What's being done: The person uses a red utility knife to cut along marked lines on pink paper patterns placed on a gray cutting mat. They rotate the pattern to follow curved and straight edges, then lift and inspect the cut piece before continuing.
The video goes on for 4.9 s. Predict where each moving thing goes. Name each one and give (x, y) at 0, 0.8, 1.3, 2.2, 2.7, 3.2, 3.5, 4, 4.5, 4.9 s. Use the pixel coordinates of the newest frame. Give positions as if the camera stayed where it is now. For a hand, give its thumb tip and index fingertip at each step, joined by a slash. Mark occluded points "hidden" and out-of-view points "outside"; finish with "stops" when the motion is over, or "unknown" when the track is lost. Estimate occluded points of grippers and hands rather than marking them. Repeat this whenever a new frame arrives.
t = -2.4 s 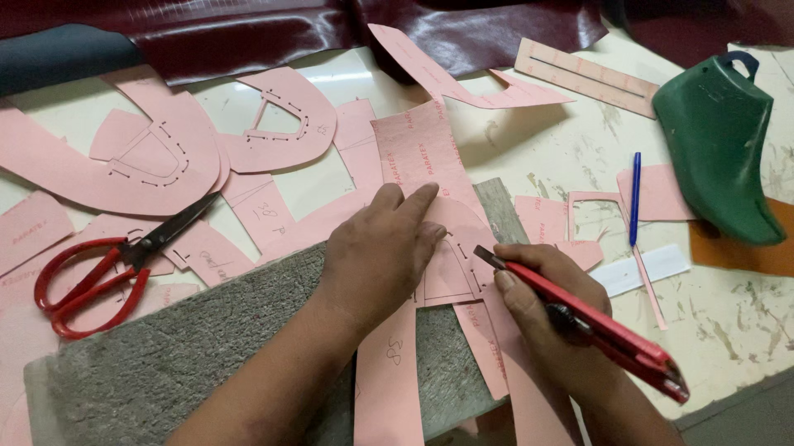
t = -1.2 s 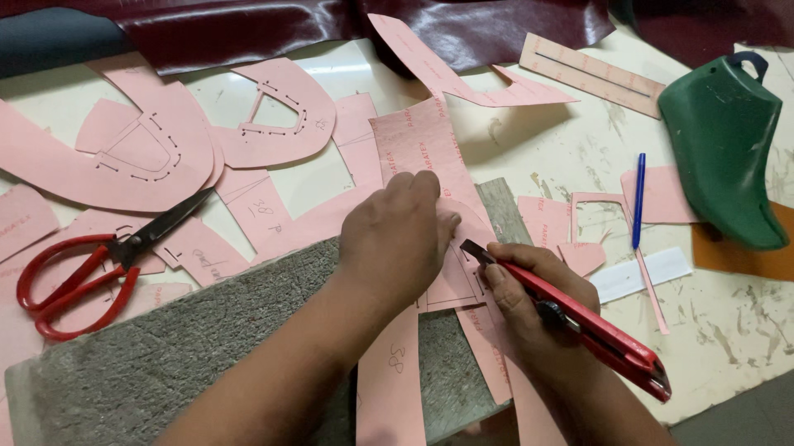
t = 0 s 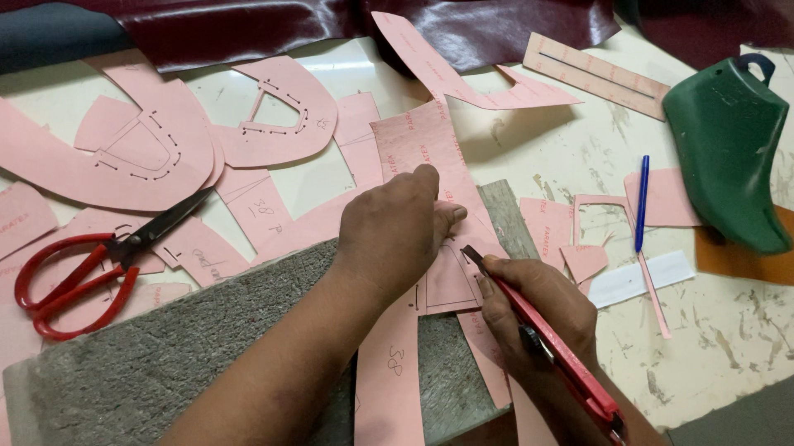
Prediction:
red utility knife: (548, 342) (549, 345) (551, 347) (560, 352) (568, 336) (555, 337) (549, 343) (543, 353) (549, 353) (555, 351)
left hand: (460, 212)/(423, 206) (459, 211)/(424, 208) (460, 213)/(424, 207) (461, 211)/(424, 204) (462, 215)/(424, 206) (461, 217)/(424, 206) (461, 214)/(426, 206) (460, 212)/(425, 207) (459, 213)/(426, 205) (459, 228)/(432, 213)
right hand: (487, 281)/(495, 264) (492, 284)/(499, 268) (495, 285)/(501, 272) (503, 293)/(508, 279) (498, 289)/(501, 262) (490, 284)/(495, 263) (490, 284)/(497, 268) (492, 288)/(497, 279) (499, 291)/(502, 280) (494, 300)/(501, 278)

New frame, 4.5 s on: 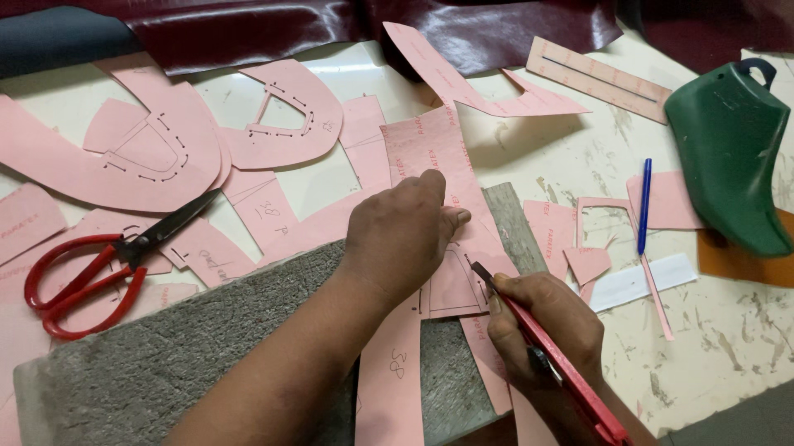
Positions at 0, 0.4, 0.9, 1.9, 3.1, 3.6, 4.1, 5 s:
red utility knife: (552, 354) (558, 353) (610, 341) (584, 330) (550, 353) (550, 356) (548, 358) (549, 364)
pink U-shaped paper pattern marked 38: (452, 295) (451, 299) (449, 291) (443, 279) stops
left hand: (463, 215)/(430, 207) (463, 230)/(436, 215) (454, 222)/(443, 209) (453, 232)/(429, 190) (462, 223)/(416, 191) stops
right hand: (503, 293)/(505, 282) (498, 302)/(504, 280) (546, 296)/(547, 263) (511, 289)/(507, 267) (495, 297)/(502, 279) (497, 300)/(505, 281) (496, 305)/(504, 285) (504, 313)/(510, 294)

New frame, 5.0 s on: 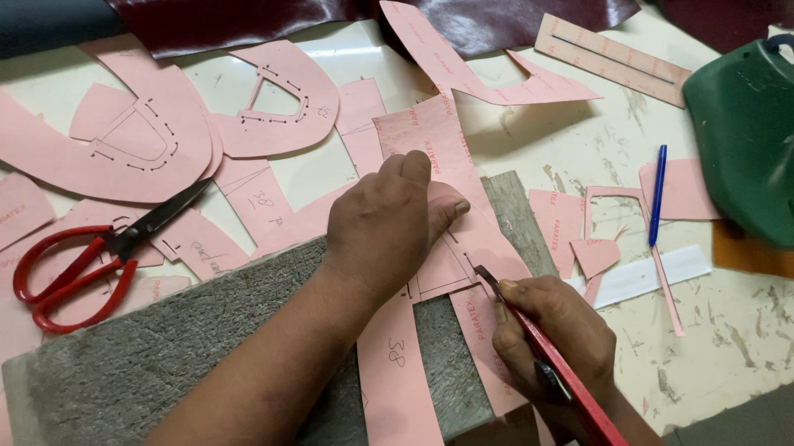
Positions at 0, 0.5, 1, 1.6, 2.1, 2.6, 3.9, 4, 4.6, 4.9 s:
red utility knife: (552, 359) (556, 359) (577, 343) (575, 340) (551, 347) (551, 352) (555, 355) (559, 356) (570, 355) (576, 356)
left hand: (462, 211)/(414, 181) (462, 212)/(415, 178) (463, 214)/(416, 180) (465, 214)/(416, 176) (463, 215)/(413, 182) (462, 213)/(415, 181) (462, 212)/(415, 182) (462, 211)/(416, 181) (444, 223)/(444, 201) (441, 227)/(444, 204)
right hand: (507, 306)/(514, 287) (512, 312)/(514, 293) (503, 296)/(509, 267) (498, 294)/(505, 264) (494, 296)/(501, 274) (500, 301)/(507, 278) (511, 314)/(515, 287) (512, 312)/(518, 288) (503, 308)/(507, 277) (509, 313)/(520, 283)

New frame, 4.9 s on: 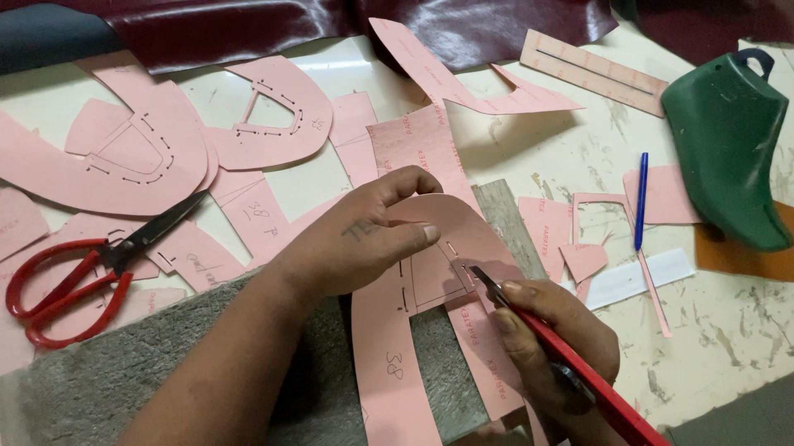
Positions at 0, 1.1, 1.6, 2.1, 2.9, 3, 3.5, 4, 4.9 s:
red utility knife: (568, 359) (768, 398) hidden hidden (557, 339) (548, 340) (515, 338) (503, 351) (603, 286)
pink U-shaped paper pattern marked 38: (437, 282) (439, 207) (468, 317) (490, 274) (459, 229) (458, 227) (456, 223) (461, 227) (468, 235)
left hand: (434, 235)/(437, 212) (382, 204)/(370, 152) (402, 350)/(431, 300) (442, 312)/(446, 283) (421, 266)/(430, 253) (421, 267)/(430, 252) (419, 266)/(425, 260) (413, 269)/(431, 255) (419, 281)/(431, 285)
right hand: (503, 318)/(513, 289) (744, 358)/(739, 316) unknown

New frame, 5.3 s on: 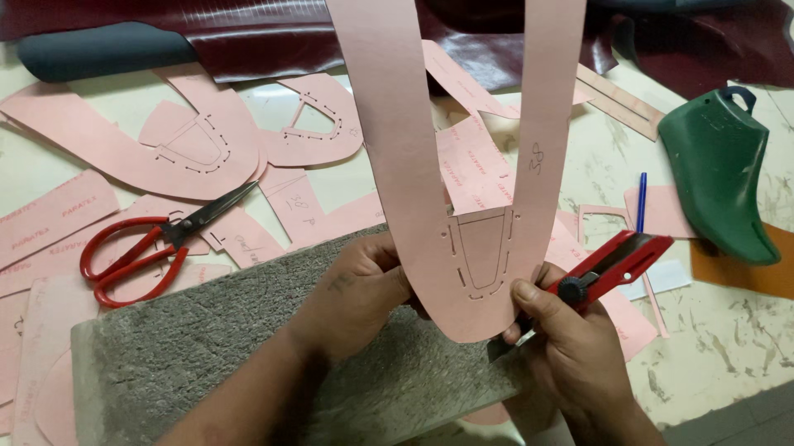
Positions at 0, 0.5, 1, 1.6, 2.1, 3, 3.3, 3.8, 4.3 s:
red utility knife: (586, 287) (596, 294) (589, 326) (599, 369) (649, 331) (594, 356) (587, 355) (608, 397) (647, 378)
pink U-shaped paper pattern marked 38: (480, 238) (477, 237) (446, 199) (429, 188) (429, 186) (390, 154) (390, 155) (437, 199) (468, 283)
left hand: (431, 265)/(452, 270) (371, 208)/(411, 221) (397, 225)/(415, 214) (386, 215)/(401, 206) (386, 211)/(402, 199) (370, 203)/(382, 186) (370, 202)/(384, 187) (378, 199)/(384, 183) (418, 231)/(436, 222)
right hand: (525, 286)/(509, 282) (530, 290)/(526, 295) (524, 289)/(518, 257) (559, 334)/(554, 298) (606, 283)/(580, 253) (555, 318)/(532, 285) (542, 314)/(523, 282) (599, 387)/(584, 350) (553, 344)/(533, 322)

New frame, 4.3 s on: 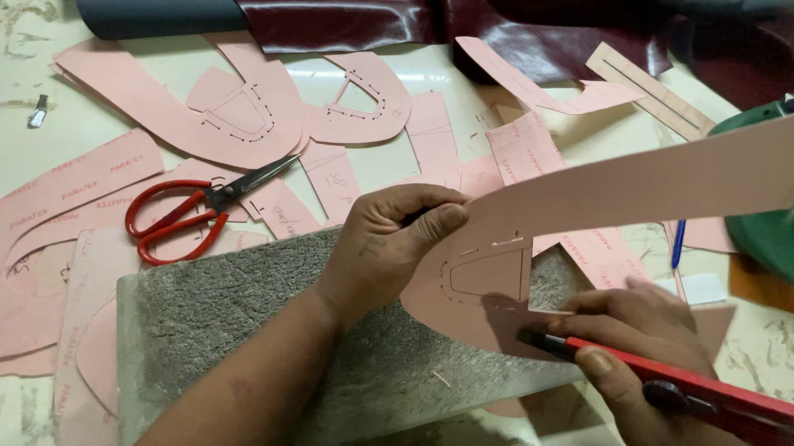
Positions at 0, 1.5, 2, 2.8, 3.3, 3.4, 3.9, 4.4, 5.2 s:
red utility knife: (676, 387) (753, 321) (703, 318) (691, 333) (694, 329) (693, 328) (747, 330) (753, 286) (683, 325)
pink U-shaped paper pattern marked 38: (499, 275) (541, 236) (548, 180) (544, 186) (545, 184) (545, 182) (543, 198) (501, 258) (466, 158)
left hand: (456, 218)/(472, 211) (471, 240)/(475, 198) (444, 232)/(458, 184) (443, 230)/(456, 186) (442, 231)/(455, 187) (443, 231)/(454, 184) (452, 232)/(457, 187) (441, 220)/(452, 182) (432, 224)/(445, 196)
right hand: (581, 344)/(559, 321) (688, 296)/(658, 282) (657, 272)/(614, 250) (647, 283)/(608, 258) (645, 280)/(600, 262) (646, 280)/(606, 257) (682, 294)/(637, 279) (673, 266)/(637, 256) (653, 304)/(671, 275)

